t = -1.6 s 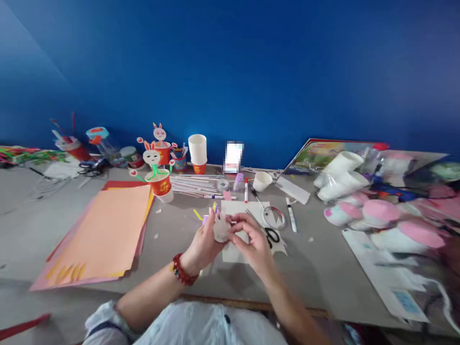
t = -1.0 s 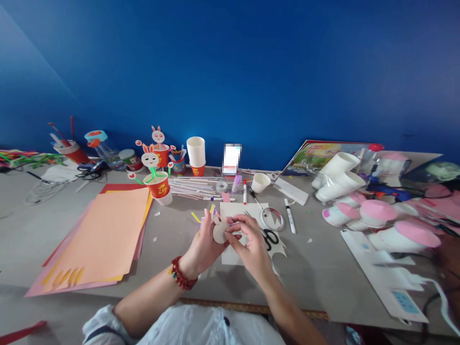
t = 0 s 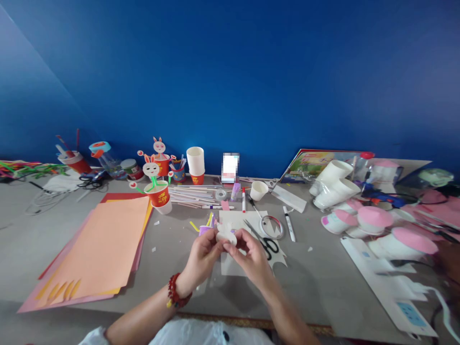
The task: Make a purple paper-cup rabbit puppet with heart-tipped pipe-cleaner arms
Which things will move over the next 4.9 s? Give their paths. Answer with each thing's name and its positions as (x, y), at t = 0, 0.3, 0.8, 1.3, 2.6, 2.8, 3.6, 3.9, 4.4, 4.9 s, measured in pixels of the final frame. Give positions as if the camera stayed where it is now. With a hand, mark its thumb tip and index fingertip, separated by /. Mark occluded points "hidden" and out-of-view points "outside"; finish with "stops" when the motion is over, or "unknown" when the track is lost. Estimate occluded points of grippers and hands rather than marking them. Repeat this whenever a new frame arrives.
white paper rabbit face cutout: (226, 238) (230, 251) (226, 230) (228, 234) (226, 234) stops
left hand: (226, 240)/(224, 245) (228, 253)/(226, 262) (224, 229)/(218, 234) (226, 232)/(221, 240) (223, 237)/(219, 243) (224, 237)/(219, 243) (222, 236)/(220, 244) (221, 235)/(222, 242) (221, 240)/(225, 243) (222, 240)/(226, 242)
right hand: (228, 244)/(232, 247) (234, 254)/(240, 265) (231, 231)/(234, 240) (232, 237)/(234, 249) (233, 235)/(237, 248) (232, 236)/(237, 248) (234, 237)/(232, 238) (233, 238)/(230, 237) stops

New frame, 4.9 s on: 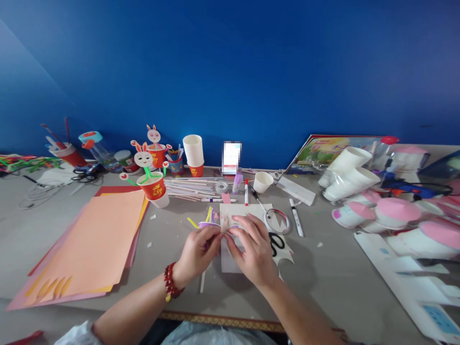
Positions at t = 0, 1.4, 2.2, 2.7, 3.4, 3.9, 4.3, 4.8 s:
left hand: (221, 236)/(226, 237) (221, 237)/(222, 244) (219, 237)/(220, 244) (220, 240)/(220, 247) (220, 240)/(221, 248) (219, 240)/(221, 247) (220, 243)/(226, 243) (221, 241)/(225, 245)
right hand: (231, 235)/(229, 233) (231, 236)/(225, 236) (229, 237)/(225, 236) (230, 239)/(226, 238) (230, 240)/(225, 240) (234, 238)/(227, 238) (232, 237)/(229, 239) (234, 236)/(231, 242)

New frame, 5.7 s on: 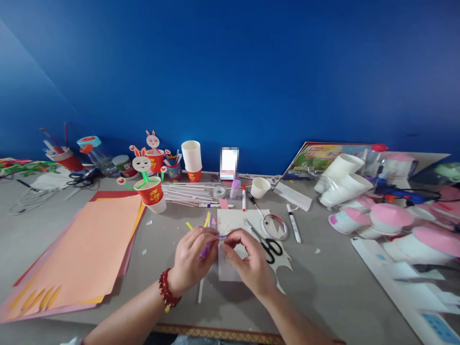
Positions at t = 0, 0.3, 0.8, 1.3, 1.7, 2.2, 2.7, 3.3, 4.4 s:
white paper rabbit face cutout: (222, 237) (224, 232) (225, 236) (224, 239) (220, 236) (235, 219) (239, 219) (244, 222) (238, 231)
purple paper cup with straw and pipe cleaners: (206, 245) (206, 245) (206, 245) (206, 245) (206, 245) (206, 245) (211, 251) (231, 305) (215, 279)
left hand: (214, 243)/(219, 242) (217, 245)/(222, 244) (226, 251)/(221, 225) (227, 250)/(223, 228) (226, 245)/(219, 226) (205, 216)/(203, 209) (217, 216)/(210, 219) (226, 245)/(225, 242) (224, 245)/(225, 244)
right hand: (224, 245)/(226, 248) (225, 240)/(226, 245) (231, 240)/(236, 246) (230, 241)/(236, 246) (228, 238)/(232, 245) (245, 223)/(246, 229) (249, 222)/(249, 227) (253, 223)/(253, 229) (240, 226)/(245, 235)

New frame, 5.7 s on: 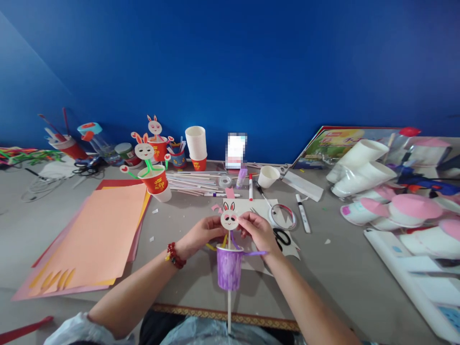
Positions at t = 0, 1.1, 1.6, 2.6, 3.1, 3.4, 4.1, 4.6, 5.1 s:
right hand: (237, 218)/(239, 224) (236, 218)/(239, 225) (235, 218)/(238, 225) (235, 220)/(237, 225) (230, 225)/(236, 227) (230, 225)/(234, 227) (231, 225)/(234, 227) stops

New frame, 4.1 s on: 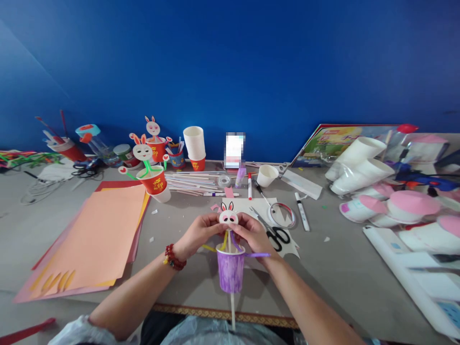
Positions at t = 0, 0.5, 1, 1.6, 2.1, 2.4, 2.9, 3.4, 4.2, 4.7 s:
white paper rabbit face cutout: (229, 218) (228, 219) (231, 217) (240, 211) (246, 202) (243, 198) (218, 190) (233, 194) (260, 212) (260, 211)
purple paper cup with straw and pipe cleaners: (231, 268) (232, 270) (233, 267) (237, 259) (233, 245) (226, 241) (206, 234) (219, 233) (235, 241) (237, 244)
left hand: (229, 224)/(231, 224) (229, 224)/(229, 229) (228, 224)/(231, 223) (230, 238)/(238, 225) (232, 243)/(240, 222) (220, 230)/(234, 220) (215, 219)/(223, 234) (209, 215)/(229, 223) (238, 245)/(234, 225) (241, 255)/(238, 226)
right hand: (230, 224)/(233, 226) (230, 224)/(234, 227) (232, 222)/(236, 224) (240, 216)/(244, 219) (266, 206)/(252, 212) (243, 218)/(236, 212) (243, 222)/(238, 222) (249, 223)/(243, 213) (253, 215)/(248, 212) (254, 213)/(249, 213)

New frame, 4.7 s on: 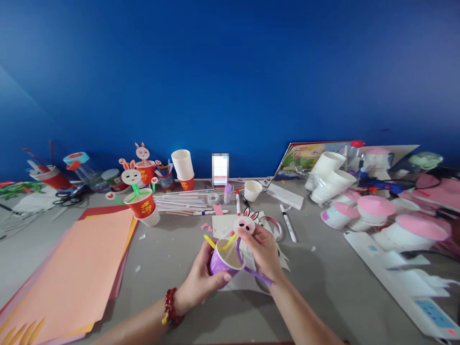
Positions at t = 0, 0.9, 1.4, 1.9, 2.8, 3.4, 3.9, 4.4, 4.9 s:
white paper rabbit face cutout: (245, 226) (209, 200) (212, 205) (190, 193) (214, 227) (222, 239) (221, 237) stops
purple paper cup with straw and pipe cleaners: (225, 263) (205, 243) (204, 245) (199, 237) (197, 286) (202, 300) (201, 296) stops
purple glue stick: (228, 194) (228, 194) (238, 190) (240, 227) (272, 240) (262, 261) (254, 251) (249, 250) (251, 247)
left hand: (229, 274)/(226, 243) (196, 226)/(218, 234) (186, 230)/(215, 235) (194, 230)/(207, 218) (199, 292)/(199, 243) (206, 320)/(204, 258) (206, 315)/(205, 257) (205, 311)/(205, 256) (206, 311)/(205, 255)
right hand: (239, 229)/(235, 229) (231, 198)/(236, 190) (234, 188)/(231, 191) (238, 227)/(234, 227) (268, 245)/(264, 234) (257, 258)/(261, 257) (251, 250)/(253, 248) (247, 247)/(248, 245) (248, 246)/(249, 244)

